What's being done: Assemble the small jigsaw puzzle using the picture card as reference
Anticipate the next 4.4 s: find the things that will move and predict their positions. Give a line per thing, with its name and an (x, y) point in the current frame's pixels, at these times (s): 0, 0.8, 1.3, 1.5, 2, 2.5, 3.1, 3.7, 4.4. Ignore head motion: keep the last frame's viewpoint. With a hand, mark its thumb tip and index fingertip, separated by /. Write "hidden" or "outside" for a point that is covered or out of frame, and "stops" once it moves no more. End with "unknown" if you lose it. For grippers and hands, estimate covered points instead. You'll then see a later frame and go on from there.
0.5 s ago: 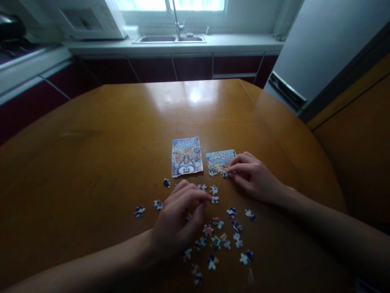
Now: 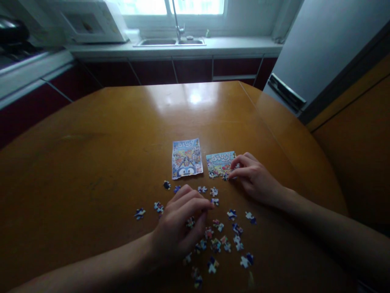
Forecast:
left hand: (203, 212)/(214, 211) (204, 218)/(217, 218) (205, 225)/(219, 224) (205, 225)/(218, 224) (205, 222)/(218, 222) (207, 220)/(219, 220) (206, 199)/(212, 196) (204, 196)/(204, 193) (203, 198)/(204, 196)
right hand: (237, 175)/(229, 182) (249, 155)/(240, 157) stops

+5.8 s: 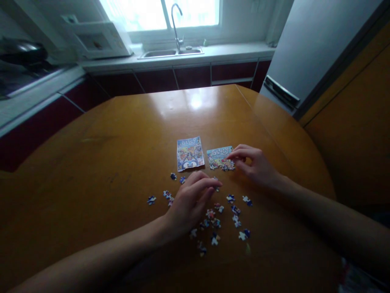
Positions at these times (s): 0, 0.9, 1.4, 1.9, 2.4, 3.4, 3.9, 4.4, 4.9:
blue and orange jigsaw piece: (229, 159) (216, 197) (238, 165) stops
left hand: (212, 190)/(220, 187) (222, 210)/(209, 193) (200, 187)/(208, 186) (200, 186)/(208, 190) (200, 187)/(207, 190) (200, 187)/(209, 188) (200, 188)/(209, 188) (203, 191)/(210, 191) (204, 197)/(214, 195)
right hand: (233, 160)/(227, 162) (220, 201)/(220, 201) (243, 168)/(243, 169) (242, 169)/(240, 172) (242, 168)/(240, 171) (243, 161)/(240, 168) (243, 163)/(240, 170) (244, 156)/(239, 162) (244, 159)/(240, 166)

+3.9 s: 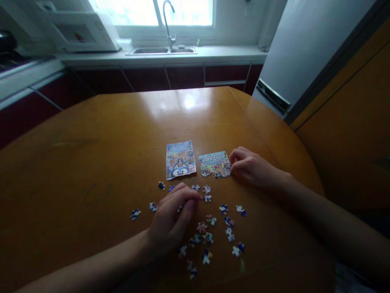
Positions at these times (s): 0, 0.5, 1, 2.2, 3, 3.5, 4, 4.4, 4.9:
left hand: (191, 201)/(201, 202) (194, 205)/(202, 205) (196, 212)/(206, 210) (199, 215)/(206, 218) (200, 219)/(206, 221) (201, 218)/(205, 219) (198, 214)/(203, 213) (189, 186)/(195, 186) (147, 164)/(153, 165)
right hand: (237, 170)/(234, 177) (239, 163)/(233, 170) (238, 166)/(234, 174) (227, 167)/(221, 159) (226, 165)/(220, 161) (234, 152)/(230, 151) (229, 142)/(223, 143) (234, 144)/(228, 144) (230, 148)/(224, 149)

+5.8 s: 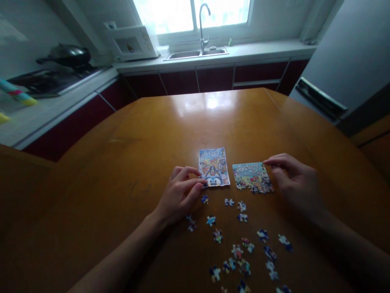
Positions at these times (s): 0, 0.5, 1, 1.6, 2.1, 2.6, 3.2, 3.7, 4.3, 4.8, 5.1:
left hand: (200, 185)/(208, 184) (182, 173)/(199, 179) (178, 169)/(195, 182) (177, 170)/(194, 184) (178, 169)/(193, 185) (178, 169)/(193, 184) (179, 169)/(193, 184) (177, 166)/(192, 182) stops
right hand: (273, 167)/(265, 167) (274, 166)/(266, 166) (274, 166)/(266, 166) (275, 166)/(268, 166) (277, 165)/(269, 166) (276, 165)/(268, 166) (278, 165)/(270, 165) (279, 165)/(271, 165) (268, 175)/(262, 176) (240, 248)/(238, 252) (240, 253)/(241, 258)

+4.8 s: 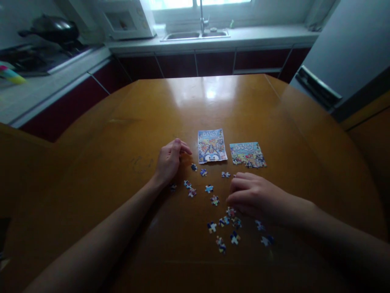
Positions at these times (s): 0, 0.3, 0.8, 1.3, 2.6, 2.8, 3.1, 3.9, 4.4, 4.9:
pink jigsaw piece: (231, 212) (231, 212) (249, 157) (244, 164) stops
right hand: (233, 206)/(231, 210) (233, 211)/(233, 216) (250, 158)/(249, 159) (247, 163)/(244, 166) (252, 159)/(247, 160) (251, 162)/(245, 168) (251, 160)/(245, 167) (253, 162)/(243, 169) (246, 163)/(242, 165) (244, 165)/(243, 168)

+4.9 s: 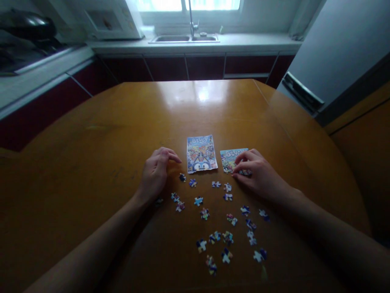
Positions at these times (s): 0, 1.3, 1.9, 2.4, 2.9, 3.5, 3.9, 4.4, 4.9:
red and pale green jigsaw piece: (232, 219) (232, 219) (232, 219) (232, 219) (232, 219) (232, 219) (231, 219) (238, 167) (229, 174)
right hand: (235, 174)/(234, 177) (244, 160)/(240, 159) (245, 159)/(242, 158) (244, 161)/(241, 161) (236, 171)/(236, 173) (236, 184)/(233, 184) (233, 219)/(235, 227) (238, 167)/(236, 169) (231, 175)/(229, 177)

